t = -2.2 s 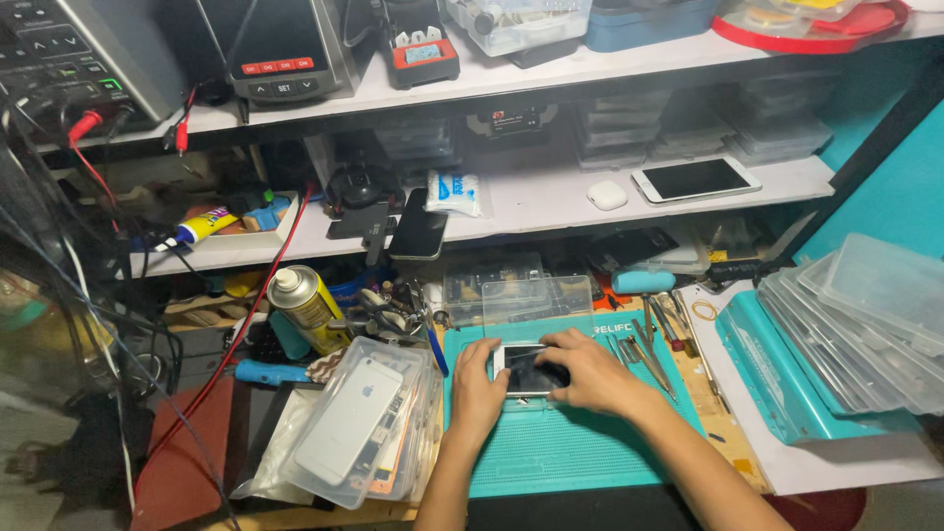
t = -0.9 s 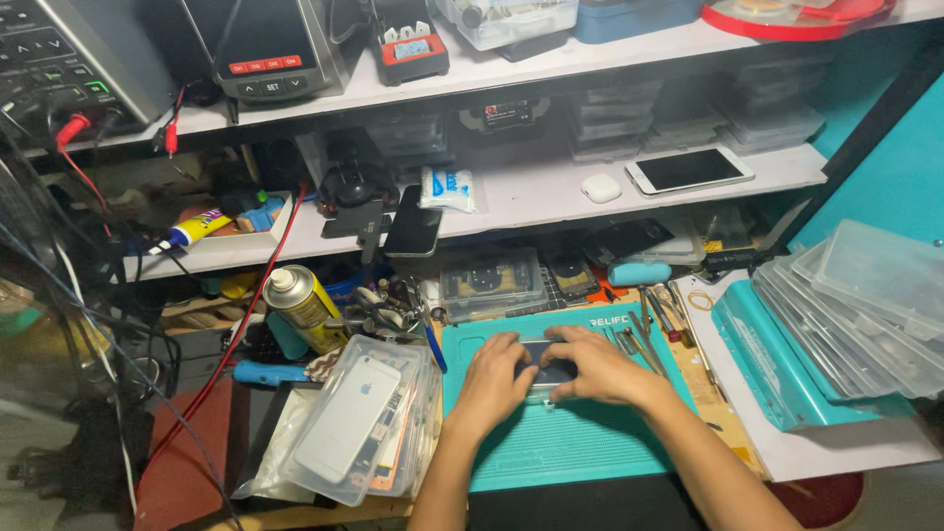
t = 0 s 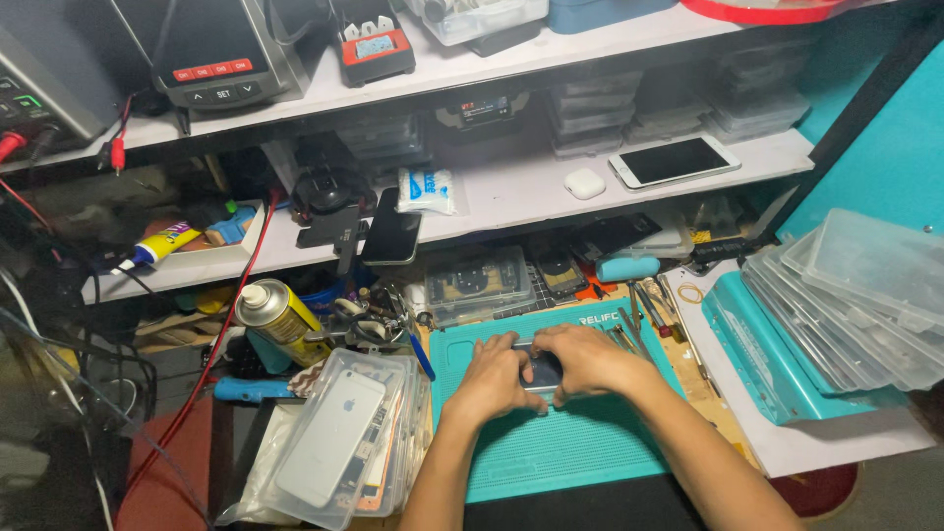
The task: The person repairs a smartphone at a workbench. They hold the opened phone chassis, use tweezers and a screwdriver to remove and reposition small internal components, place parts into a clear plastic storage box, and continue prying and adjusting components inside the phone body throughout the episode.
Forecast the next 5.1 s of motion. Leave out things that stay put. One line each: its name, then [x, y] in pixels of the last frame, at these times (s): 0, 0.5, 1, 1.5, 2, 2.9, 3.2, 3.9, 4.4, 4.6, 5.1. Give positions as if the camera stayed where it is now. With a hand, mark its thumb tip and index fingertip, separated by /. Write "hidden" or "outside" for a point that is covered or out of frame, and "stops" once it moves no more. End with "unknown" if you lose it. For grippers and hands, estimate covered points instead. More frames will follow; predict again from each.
clear plastic box with white phone: [540, 367] [540, 369] [542, 368] [541, 368] [541, 368] [542, 364] [530, 360] [375, 433] [362, 423] [356, 420] [349, 431]
left hand: [540, 418]/[523, 384] [538, 418]/[517, 390] [539, 415]/[516, 391] [538, 416]/[518, 388] [539, 414]/[519, 386] [531, 403]/[509, 367] [532, 401]/[493, 360] [317, 435]/[303, 406] [302, 435]/[314, 400] [337, 437]/[297, 415] [514, 369]/[498, 351]
right hand: [562, 410]/[536, 357] [560, 407]/[539, 352] [559, 405]/[539, 350] [558, 405]/[539, 350] [558, 407]/[539, 349] [571, 380]/[576, 332] [580, 326]/[585, 297] [444, 349]/[427, 351] [423, 351]/[417, 341] [418, 377]/[420, 341] [496, 314]/[509, 273]

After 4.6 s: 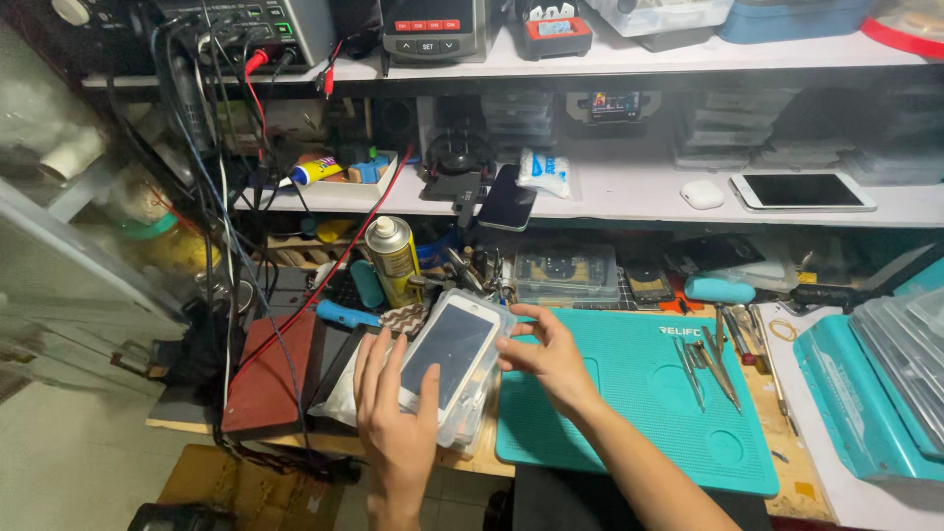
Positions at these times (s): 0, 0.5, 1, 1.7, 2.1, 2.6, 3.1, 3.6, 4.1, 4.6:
clear plastic box with small parts: [565, 270] [565, 270] [562, 272] [647, 271] [690, 282] [701, 305] [726, 305] [737, 302] [741, 305] [745, 310]
clear hinged plastic storage box: hidden hidden hidden [567, 281] [569, 281] [567, 285] [616, 306] [606, 327] [600, 328] [592, 329]
opened black phone chassis: hidden hidden hidden [567, 281] [573, 282] [571, 286] [615, 307] [605, 328] [599, 329] [592, 332]
left hand: [430, 370]/[401, 341] [591, 359]/[578, 339] [581, 346]/[567, 325] [590, 343]/[567, 314] [584, 308]/[560, 266] [580, 317]/[573, 258] [614, 340]/[651, 285] [619, 369]/[623, 296] [595, 298]/[624, 307] [568, 286]/[603, 286]
right hand: [503, 342]/[507, 312] [580, 307]/[600, 272] [570, 306]/[580, 242] [646, 310]/[683, 249] [686, 322]/[721, 268] [698, 348]/[729, 299] [718, 346]/[750, 297] [726, 344]/[764, 296] [729, 345]/[770, 296] [733, 349]/[773, 298]

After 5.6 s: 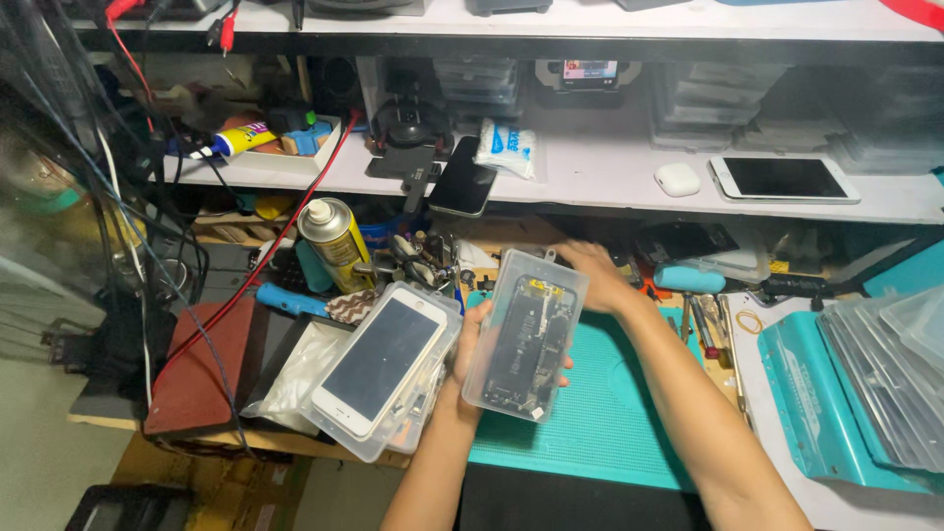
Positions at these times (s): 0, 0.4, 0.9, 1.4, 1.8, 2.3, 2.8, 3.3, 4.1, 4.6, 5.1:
clear plastic box with small parts: [606, 274] [572, 265] [559, 265] stops
clear hinged plastic storage box: [525, 335] [541, 330] [558, 316] [576, 337] [589, 342] [580, 363] [570, 366] stops
opened black phone chassis: [527, 339] [544, 335] [561, 319] [576, 336] [584, 341] [575, 360] [566, 360] [565, 354] [576, 358] [582, 357] [573, 357]
left hand: [485, 297]/[556, 303] [501, 295]/[570, 299] [518, 289]/[578, 291] [589, 326]/[567, 291] [582, 400]/[586, 323] [571, 389]/[592, 335] [529, 285]/[541, 248] [554, 381]/[560, 352] [553, 378]/[560, 354] [556, 366]/[571, 346] [544, 377]/[576, 334]
right hand: [541, 285]/[538, 242] [583, 284]/[586, 250] [621, 336]/[618, 311] [588, 348]/[595, 374] [594, 355]/[610, 387] [608, 386]/[611, 379] [586, 402]/[594, 393] [565, 401]/[576, 391] [596, 397]/[594, 346] [608, 380]/[601, 346] [614, 369]/[603, 336]

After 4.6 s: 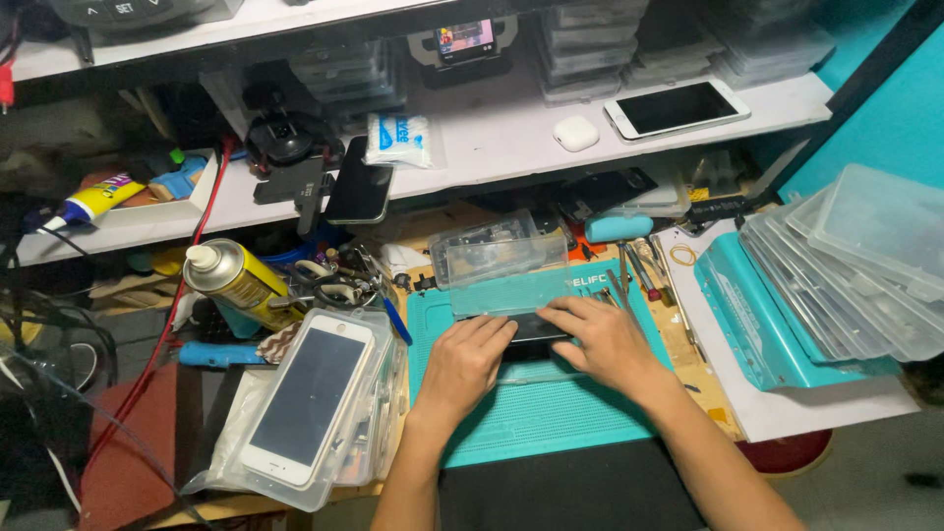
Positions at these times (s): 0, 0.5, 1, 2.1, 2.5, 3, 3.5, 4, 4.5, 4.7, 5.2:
opened black phone chassis: [528, 330] [520, 333] [501, 296] [470, 294] [463, 296] [455, 293] [456, 293] [458, 294] [459, 289] [463, 290] [476, 292]
thin metal screwdriver: hidden hidden hidden [633, 264] [613, 278] [532, 309] [543, 294] [540, 317] [536, 316] [535, 317] [526, 303]
left hand: [502, 347]/[511, 324] [495, 360]/[516, 310] [481, 322]/[493, 288] [480, 302]/[491, 275] [481, 305]/[486, 276] [482, 310]/[481, 279] [483, 306]/[483, 278] [489, 309]/[485, 278] [491, 308]/[490, 282] [491, 309]/[489, 284] [485, 310]/[481, 275]
right hand: [558, 347]/[542, 315] [559, 335]/[540, 305] [558, 310]/[553, 265] [620, 289]/[622, 280] [612, 299]/[629, 292] [538, 314]/[541, 306] [538, 299]/[534, 284] [526, 318]/[519, 298] [520, 315]/[515, 298] [517, 314]/[515, 299] [515, 308]/[513, 303]

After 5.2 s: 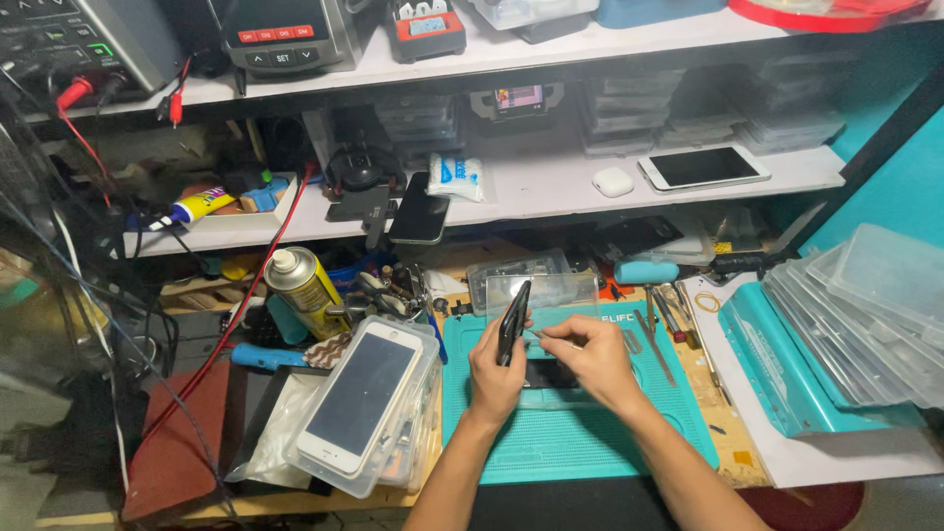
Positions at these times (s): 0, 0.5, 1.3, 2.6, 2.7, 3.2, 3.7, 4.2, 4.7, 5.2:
thin metal screwdriver: [558, 338] [555, 338] [559, 340] [581, 341] [595, 340] [586, 351] [588, 349] [589, 358] [583, 350] [582, 353]
right hand: [547, 341]/[545, 337] [549, 329]/[541, 345] [547, 340]/[545, 329] [573, 343]/[567, 335] [584, 340]/[585, 333] [577, 352]/[576, 348] [582, 354]/[580, 344] [579, 361]/[575, 349] [569, 350]/[566, 339] [570, 354]/[563, 339]

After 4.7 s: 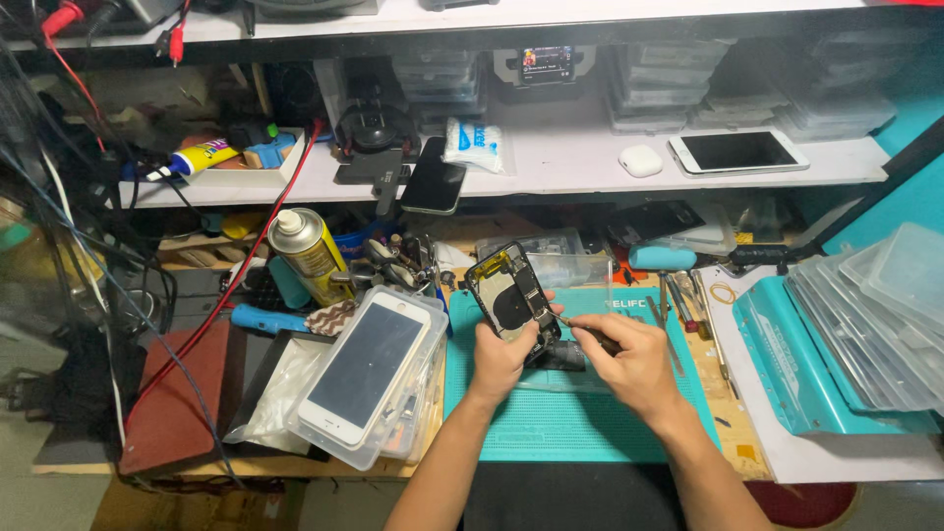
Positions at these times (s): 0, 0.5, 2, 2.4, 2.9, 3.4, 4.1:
thin metal screwdriver: [593, 333] [591, 336] [592, 338] [594, 338] [563, 321] [556, 321] [590, 325]
left hand: [535, 322]/[541, 293] [536, 321]/[543, 293] [522, 323]/[535, 287] [521, 315]/[536, 289] [523, 320]/[526, 289] [523, 327]/[524, 293] [509, 302]/[518, 285]
right hand: [578, 332]/[576, 321] [579, 337]/[573, 321] [580, 340]/[577, 323] [582, 338]/[579, 322] [537, 333]/[547, 322] [539, 329]/[539, 326] [577, 327]/[573, 323]

